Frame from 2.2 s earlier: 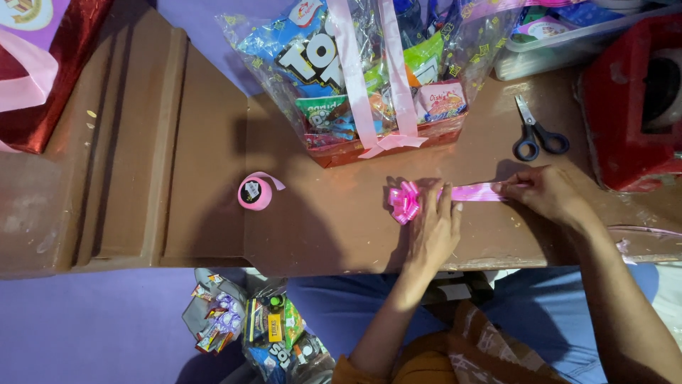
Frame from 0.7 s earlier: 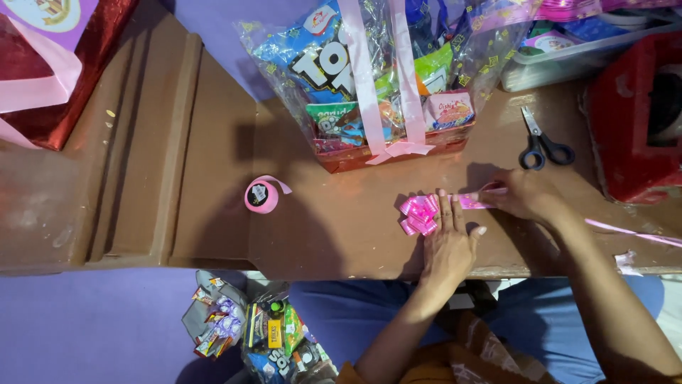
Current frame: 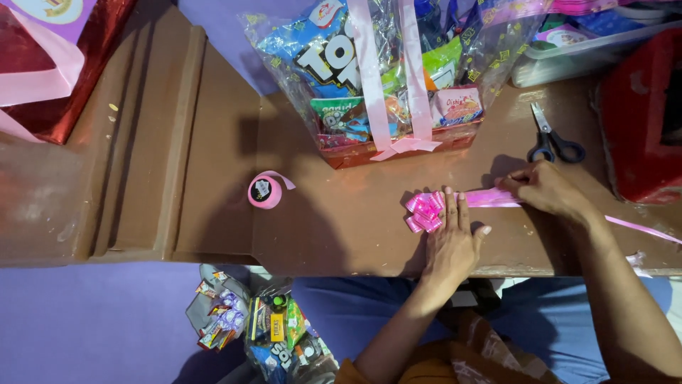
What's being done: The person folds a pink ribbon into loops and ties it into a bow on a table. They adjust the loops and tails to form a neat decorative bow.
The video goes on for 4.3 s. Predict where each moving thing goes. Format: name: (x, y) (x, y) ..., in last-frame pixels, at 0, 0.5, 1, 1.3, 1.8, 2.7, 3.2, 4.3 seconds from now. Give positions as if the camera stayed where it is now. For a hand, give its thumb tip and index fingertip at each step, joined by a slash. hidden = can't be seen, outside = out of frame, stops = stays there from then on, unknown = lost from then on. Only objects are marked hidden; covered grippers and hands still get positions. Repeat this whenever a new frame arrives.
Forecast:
left hand: (487, 228)/(460, 194) (487, 227)/(469, 194) (486, 228)/(468, 195) (488, 227)/(468, 194) (482, 229)/(460, 194) (441, 232)/(423, 209) (422, 225)/(419, 207) (416, 219)/(417, 207)
right hand: (495, 183)/(514, 200) (520, 161)/(520, 159) (503, 190)/(495, 178) (499, 187)/(497, 187) (472, 198)/(471, 195) (458, 203)/(462, 200) (438, 210)/(457, 208) (445, 210)/(452, 207)

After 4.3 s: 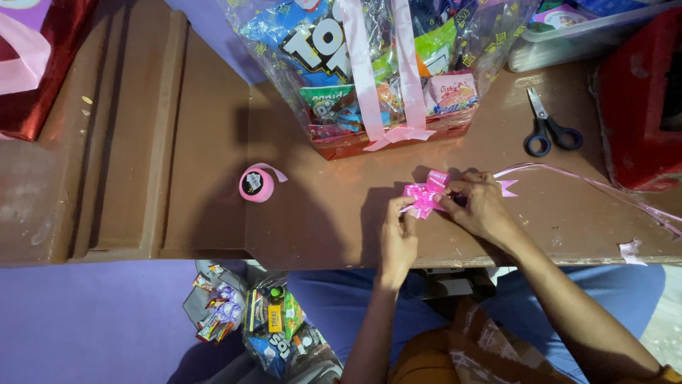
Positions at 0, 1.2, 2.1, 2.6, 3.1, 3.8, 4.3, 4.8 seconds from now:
left hand: (410, 212)/(411, 199) (418, 213)/(418, 202) (411, 206)/(411, 202) (420, 212)/(420, 204) (407, 209)/(407, 204) (410, 208)/(411, 203) (409, 210)/(409, 207) (437, 210)/(401, 187)
right hand: (440, 201)/(447, 198) (438, 212)/(446, 197) (440, 204)/(444, 201) (437, 205)/(441, 199) (438, 205)/(445, 202) (437, 207)/(444, 201) (429, 198)/(437, 195) (433, 208)/(451, 185)

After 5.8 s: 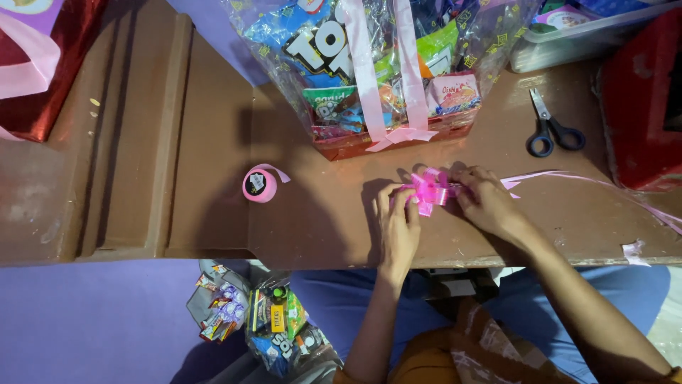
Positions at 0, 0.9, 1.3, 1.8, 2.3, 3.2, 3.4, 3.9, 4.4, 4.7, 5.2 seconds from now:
pink ribbon pull bow: (428, 191) (428, 187) (428, 190) (432, 192) (431, 191) (445, 160) (431, 161) (416, 164) (407, 185) (410, 188) (438, 193)
left hand: (414, 200)/(414, 194) (438, 205)/(439, 188) (447, 228)/(461, 187) (447, 226)/(454, 196) (452, 226)/(450, 199) (446, 199)/(401, 182) (473, 191)/(464, 174) (428, 179)/(427, 177) (421, 192)/(403, 180) (422, 194)/(385, 170) (443, 215)/(415, 167)
right hand: (455, 194)/(451, 182) (470, 195)/(464, 185) (502, 183)/(503, 179) (531, 169)/(530, 159) (470, 183)/(471, 179) (483, 171)/(486, 168) (464, 178)/(466, 177) (447, 201)/(450, 206) (457, 207)/(464, 226) (454, 207)/(461, 223) (453, 211)/(452, 152)

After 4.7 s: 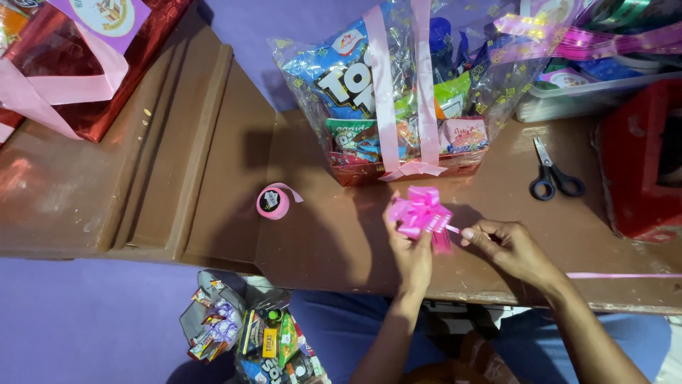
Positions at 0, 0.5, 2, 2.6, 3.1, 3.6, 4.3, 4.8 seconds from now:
pink ribbon pull bow: (422, 212) (448, 218) (448, 220) (454, 227) (452, 224) (453, 220) (454, 221) (447, 217)
left hand: (432, 219)/(400, 194) (451, 240)/(428, 193) (424, 233)/(435, 224) (435, 233)/(441, 230) (457, 231)/(453, 236) (449, 227)/(447, 225) (446, 227)/(442, 235) (444, 221)/(445, 225)
right hand: (462, 233)/(468, 249) (462, 235)/(463, 182) (473, 233)/(478, 197) (460, 232)/(455, 214) (463, 212)/(461, 212) (457, 239)/(462, 215) (480, 210)/(474, 209) (467, 234)/(460, 220)

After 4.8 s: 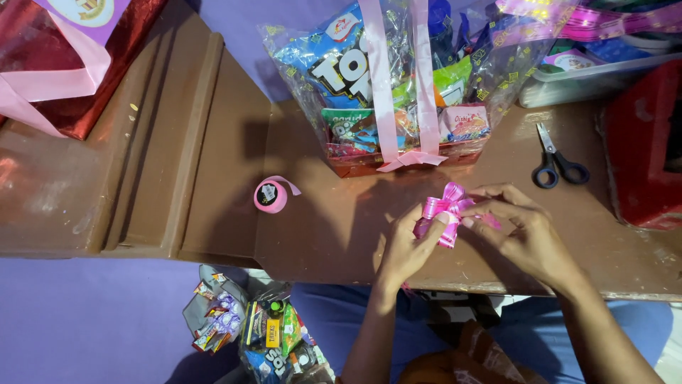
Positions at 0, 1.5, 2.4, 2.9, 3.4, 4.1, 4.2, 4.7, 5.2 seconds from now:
pink ribbon pull bow: (448, 210) (450, 206) (453, 207) (450, 209) (462, 207) (462, 218) (460, 220) (459, 214) (454, 207)
left hand: (444, 215)/(446, 219) (440, 215)/(436, 214) (444, 220)/(444, 215) (442, 215)/(439, 220) (437, 212)/(446, 206) (441, 224)/(445, 208) (463, 228)/(463, 207) (462, 225)/(461, 206) (460, 218)/(458, 201)
right hand: (468, 228)/(461, 214) (480, 220)/(479, 205) (469, 210)/(491, 186) (492, 197)/(471, 178) (476, 211)/(466, 197) (474, 220)/(463, 207) (468, 223)/(455, 204) (477, 214)/(457, 191) (465, 213)/(465, 179)

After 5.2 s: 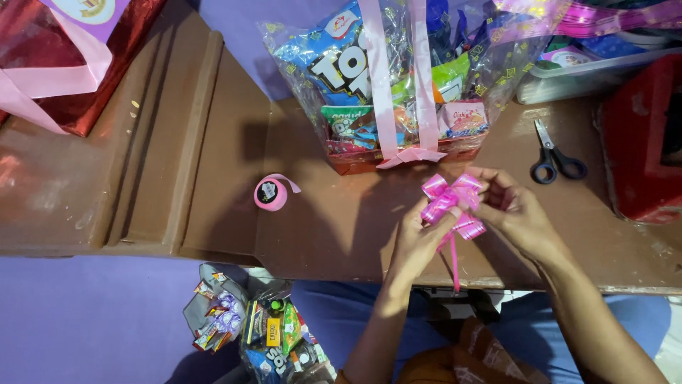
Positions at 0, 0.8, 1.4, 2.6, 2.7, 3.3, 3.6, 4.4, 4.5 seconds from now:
pink ribbon pull bow: (453, 202) (420, 187) (411, 179) (447, 191) (447, 191) (451, 186) stops
left hand: (459, 212)/(457, 195) (427, 192)/(408, 175) (420, 188)/(404, 174) (427, 191)/(431, 181) (443, 199)/(430, 180) (450, 200)/(437, 193) (444, 198)/(438, 193) stops
right hand: (464, 207)/(463, 174) (444, 233)/(440, 203) (443, 222)/(443, 223) (463, 195)/(457, 198) (464, 195)/(459, 199) (468, 192)/(461, 194) (466, 192)/(458, 188) (451, 194)/(452, 192) (450, 191)/(450, 189)

